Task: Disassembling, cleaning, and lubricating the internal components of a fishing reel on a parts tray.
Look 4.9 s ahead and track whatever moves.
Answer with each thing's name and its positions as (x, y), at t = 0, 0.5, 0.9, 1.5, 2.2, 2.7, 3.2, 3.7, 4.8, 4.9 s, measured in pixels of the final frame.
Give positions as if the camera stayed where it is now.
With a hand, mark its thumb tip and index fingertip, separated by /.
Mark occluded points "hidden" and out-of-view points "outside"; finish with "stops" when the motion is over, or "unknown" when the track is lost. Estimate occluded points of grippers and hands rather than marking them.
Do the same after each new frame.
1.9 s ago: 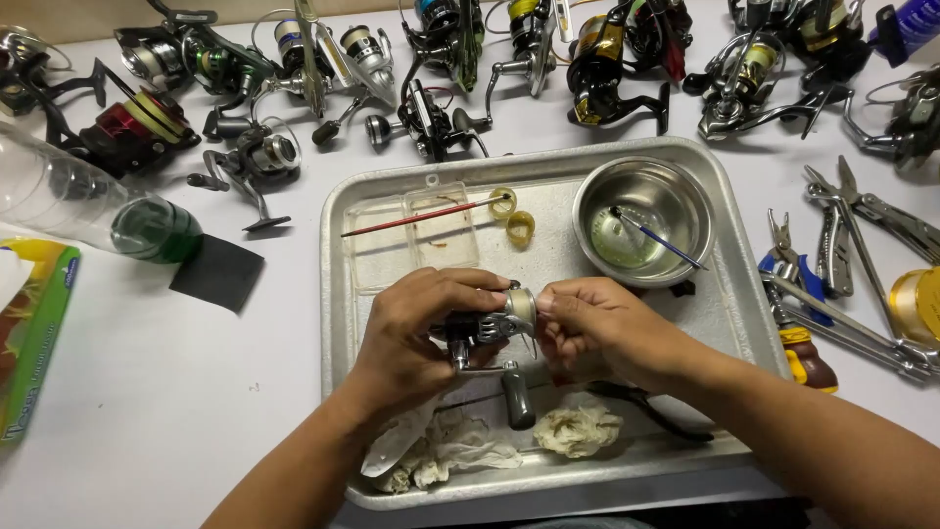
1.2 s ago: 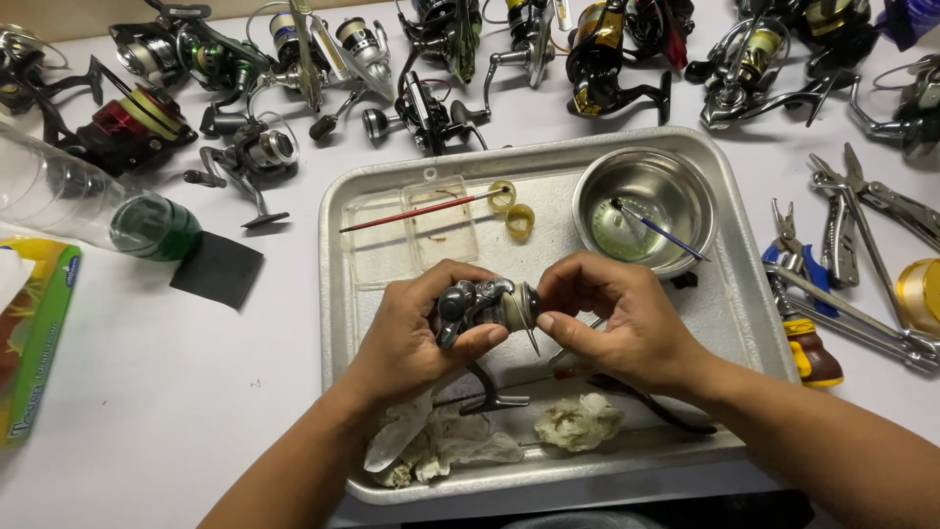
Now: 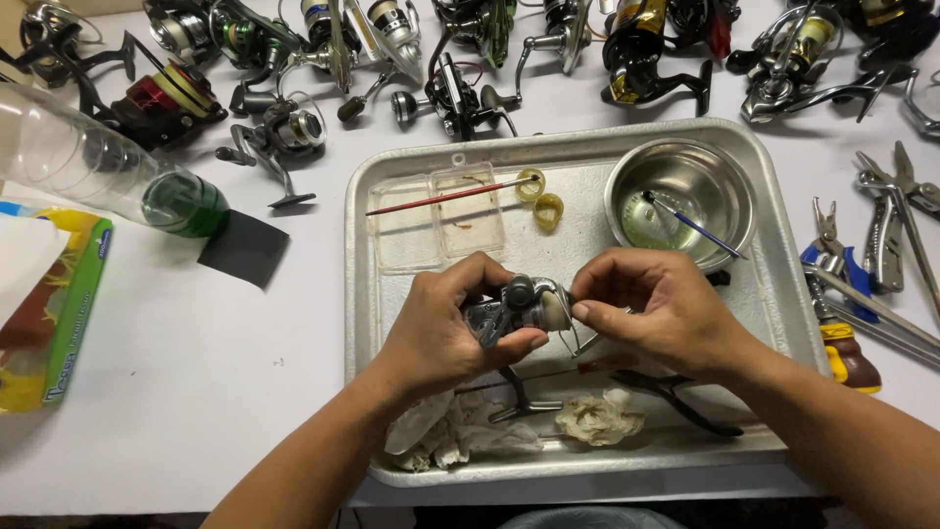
right hand: (573, 313)/(569, 299) (576, 299)/(569, 287) (574, 308)/(572, 303) (578, 301)/(575, 303) (578, 312)/(575, 303) (575, 295)/(575, 317) (575, 321)/(581, 319) (574, 328)/(573, 310) (577, 320)/(585, 324) (587, 306)/(590, 305)

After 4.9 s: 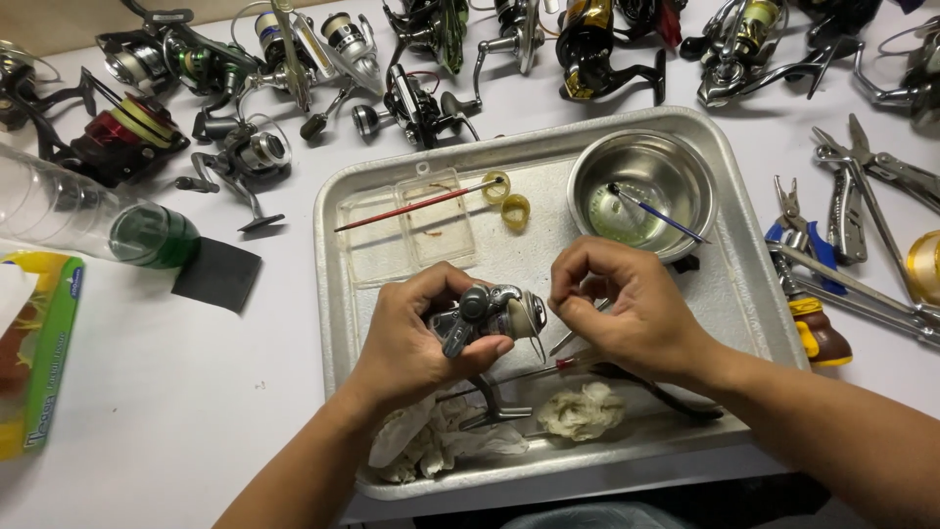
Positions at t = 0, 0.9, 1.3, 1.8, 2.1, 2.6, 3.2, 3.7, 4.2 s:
right hand: (554, 304)/(555, 303) (547, 309)/(541, 300) (545, 323)/(546, 316) (544, 321)/(544, 324) (543, 312)/(544, 321) (543, 321)/(545, 323) (535, 324)/(531, 285) (537, 341)/(551, 333) (537, 308)/(532, 293)

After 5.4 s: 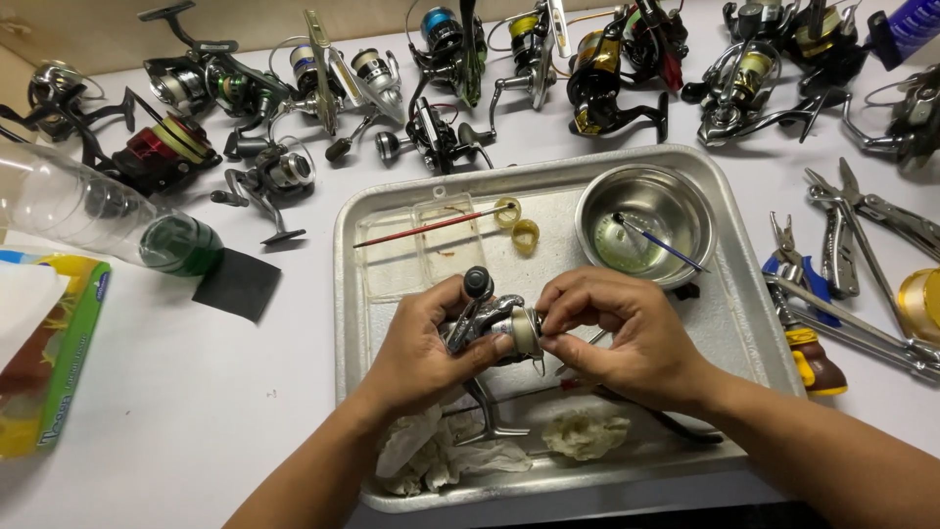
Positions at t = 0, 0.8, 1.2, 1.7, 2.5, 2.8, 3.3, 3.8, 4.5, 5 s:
grey spinning reel body: (473, 328) (477, 335) (477, 336) (460, 322) (419, 335) (417, 331) (427, 329) (435, 323) (463, 340) (438, 323)
black drag knob: (539, 326) (545, 339) (542, 342) (571, 323) (555, 298) (537, 295) (510, 291) (510, 269) stops
silver reel spool: (520, 332) (526, 341) (523, 342) (502, 322) (453, 332) (449, 328) (461, 318) (476, 310) (509, 334) (571, 321)
left hand: (512, 340)/(497, 319) (516, 348)/(508, 323) (511, 340)/(507, 322) (481, 315)/(487, 308) (419, 309)/(468, 303) (415, 306)/(464, 302) (426, 301)/(465, 299) (443, 292)/(466, 299) (478, 305)/(488, 318) (448, 287)/(429, 331)
right hand: (543, 339)/(549, 328) (542, 358)/(548, 326) (548, 343)/(550, 355) (576, 343)/(595, 309) (543, 305)/(531, 298) (527, 293)/(520, 283) (511, 294)/(513, 287) (525, 270)/(499, 263) (514, 361)/(513, 308) (594, 361)/(594, 293)

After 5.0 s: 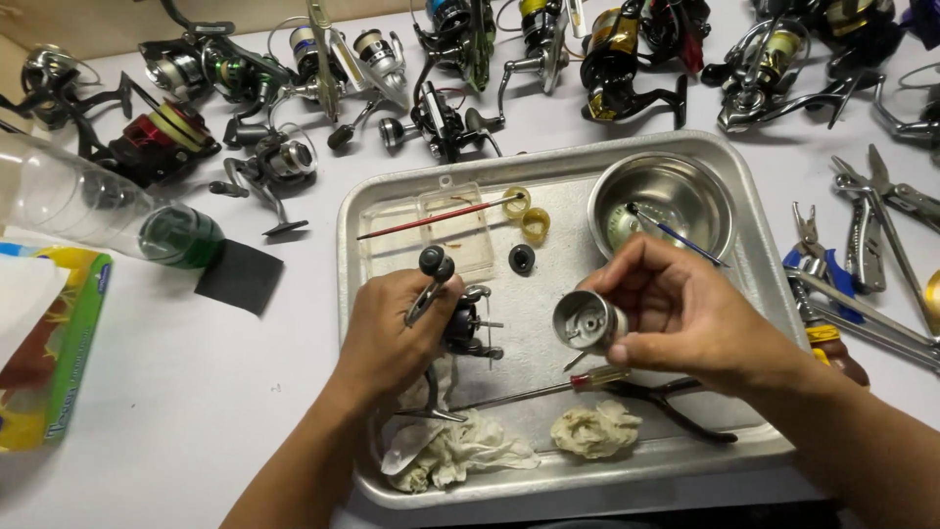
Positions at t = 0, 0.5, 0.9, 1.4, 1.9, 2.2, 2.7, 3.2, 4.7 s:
grey spinning reel body: (448, 320) (453, 341) (453, 335) (456, 333) (444, 322) stops
silver reel spool: (587, 320) (575, 384) (574, 398) (572, 400) (570, 386) (574, 367) (578, 320) (599, 381) (601, 391)
left hand: (459, 284)/(439, 327) (470, 325)/(460, 309) (469, 312)/(454, 305) (482, 311)/(455, 301) (489, 327)/(472, 301) (555, 410)/(536, 323) (570, 344)/(559, 306) (589, 415)/(570, 346) (592, 405)/(578, 364)
right hand: (612, 362)/(612, 291) (590, 403)/(547, 350) (580, 424)/(559, 373) (576, 427)/(555, 373) (577, 411)/(541, 351) (577, 413)/(563, 338) (583, 365)/(573, 292) (598, 438)/(605, 342) (603, 438)/(611, 361)

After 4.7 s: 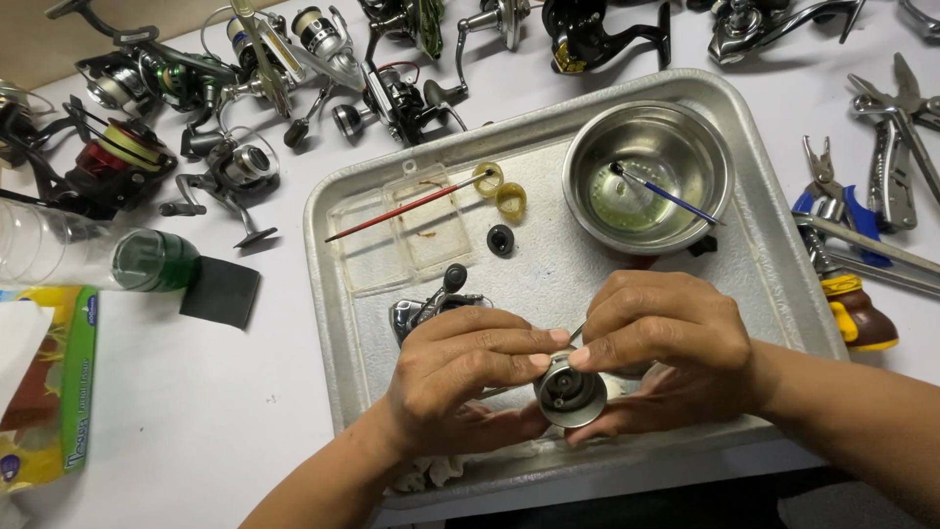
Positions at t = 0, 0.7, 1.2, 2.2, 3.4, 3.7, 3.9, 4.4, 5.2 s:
silver reel spool: (570, 391) (568, 391) (566, 389) (544, 343) (548, 351) stops
blue-handled brush: (667, 195) (667, 195) (667, 195) (654, 191) (680, 124) (687, 123) (697, 115) (714, 109) (706, 119)
left hand: (563, 406)/(541, 365) (571, 411)/(538, 368) (569, 430)/(534, 363) (535, 358)/(532, 311) (543, 371)/(540, 320) stops
right hand: (576, 442)/(577, 358) (574, 454)/(588, 356) (579, 458)/(575, 352) (648, 206)/(675, 187) (679, 119)/(691, 110) (678, 114)/(704, 109) (704, 86)/(730, 95) (746, 57)/(747, 68) (693, 120)/(702, 109)

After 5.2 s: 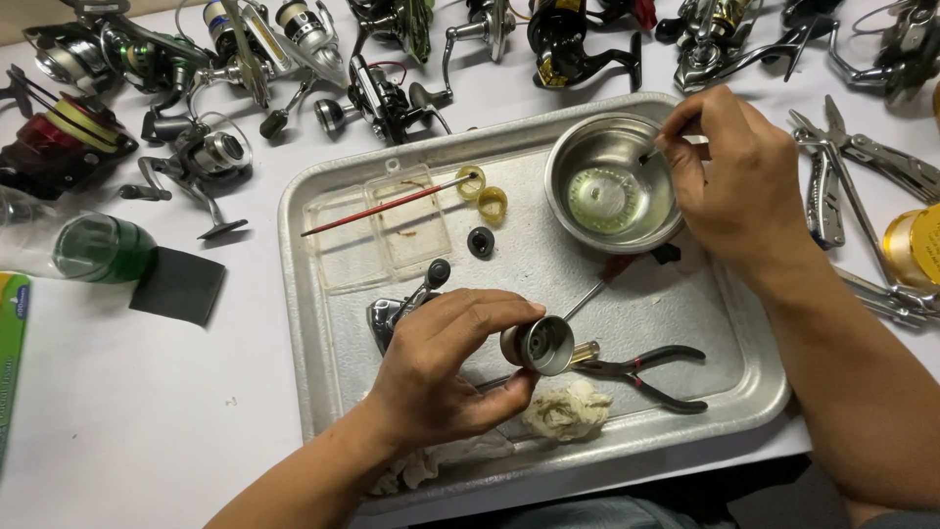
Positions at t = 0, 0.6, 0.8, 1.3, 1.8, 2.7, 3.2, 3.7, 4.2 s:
blue-handled brush: (677, 135) (668, 141) (668, 142) (668, 144) (707, 132) (582, 340) (590, 339) (602, 340) (600, 353)
left hand: (527, 361)/(536, 315) (529, 361)/(538, 315) (529, 361)/(538, 315) (530, 361)/(536, 315) (529, 375)/(543, 311) (539, 373)/(559, 322) stops
right hand: (666, 136)/(674, 126) (671, 143)/(663, 133) (669, 144)/(663, 130) (677, 151)/(666, 138) (688, 121)/(722, 117) (620, 379)/(600, 365) (604, 380)/(593, 360) (617, 376)/(608, 355) (596, 380)/(595, 367)

